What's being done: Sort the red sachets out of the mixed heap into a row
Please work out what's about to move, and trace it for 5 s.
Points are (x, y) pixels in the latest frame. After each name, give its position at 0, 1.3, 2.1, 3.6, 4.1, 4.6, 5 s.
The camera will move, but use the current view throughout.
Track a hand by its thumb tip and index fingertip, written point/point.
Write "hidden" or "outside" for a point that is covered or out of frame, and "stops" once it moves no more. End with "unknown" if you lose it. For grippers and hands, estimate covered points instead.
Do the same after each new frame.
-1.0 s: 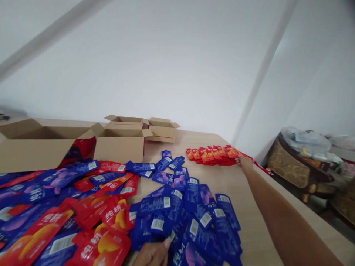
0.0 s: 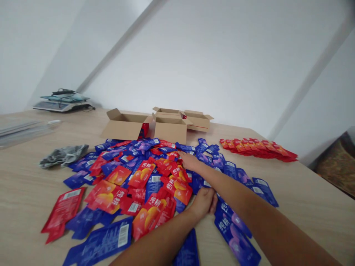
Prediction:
red sachet: hidden (210, 181) (215, 195) hidden hidden hidden hidden
red sachet: hidden hidden (187, 174) (187, 174) (187, 174) (186, 167) (218, 174)
left hand: (214, 186)/(215, 208) (225, 194)/(222, 206) (208, 175)/(206, 185) (207, 179)/(216, 200) (210, 179)/(217, 201) (204, 178)/(216, 200) (211, 178)/(212, 185)

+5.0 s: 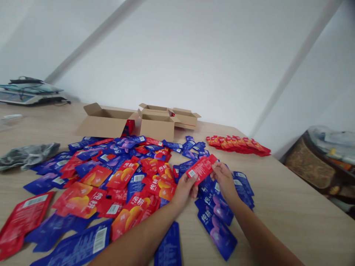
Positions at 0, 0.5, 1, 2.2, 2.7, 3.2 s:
red sachet: (202, 169) (204, 177) (203, 175) hidden (221, 142) (217, 150)
left hand: (195, 174)/(196, 180) (202, 180)/(206, 199) (208, 188)/(206, 196) (198, 177)/(202, 196) (198, 177)/(201, 196) (200, 182)/(201, 193)
right hand: (213, 165)/(213, 167) (212, 177)/(210, 180) (203, 181)/(203, 178) unknown

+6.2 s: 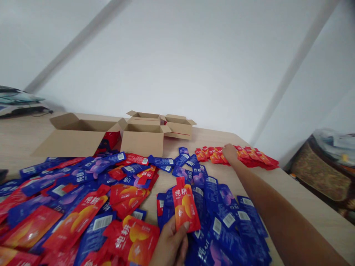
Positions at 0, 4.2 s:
red sachet: (186, 207) (216, 164)
left hand: (188, 220)/(190, 221) (187, 220)/(192, 243)

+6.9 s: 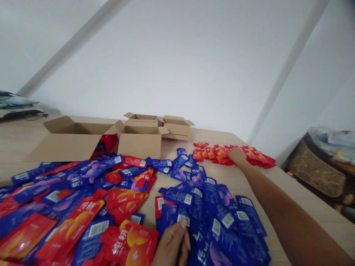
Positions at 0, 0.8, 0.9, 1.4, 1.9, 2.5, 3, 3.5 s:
red sachet: (201, 145) (201, 145) (201, 145) (201, 145) (201, 145) (201, 145) (198, 145) (191, 141)

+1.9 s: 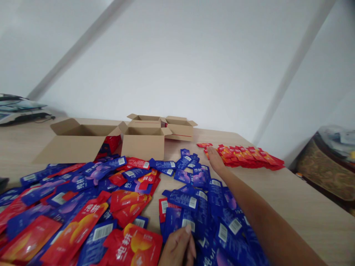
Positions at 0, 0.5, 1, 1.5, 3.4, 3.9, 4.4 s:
red sachet: (204, 146) (204, 146) (202, 146) (195, 142) (241, 161) hidden hidden
right hand: (211, 156)/(207, 146) (213, 156)/(212, 151) (199, 150)/(199, 148) (198, 148)/(195, 143) (232, 159)/(229, 158) (140, 209)/(129, 197) (148, 194)/(144, 197)

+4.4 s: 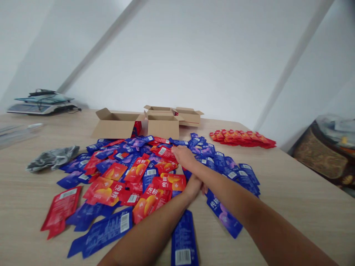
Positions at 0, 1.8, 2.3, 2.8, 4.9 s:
red sachet: (166, 154) (255, 135) hidden hidden hidden
right hand: (175, 152)/(172, 154) (246, 131)/(247, 134) (199, 151)/(196, 150) (175, 162)/(169, 161) unknown

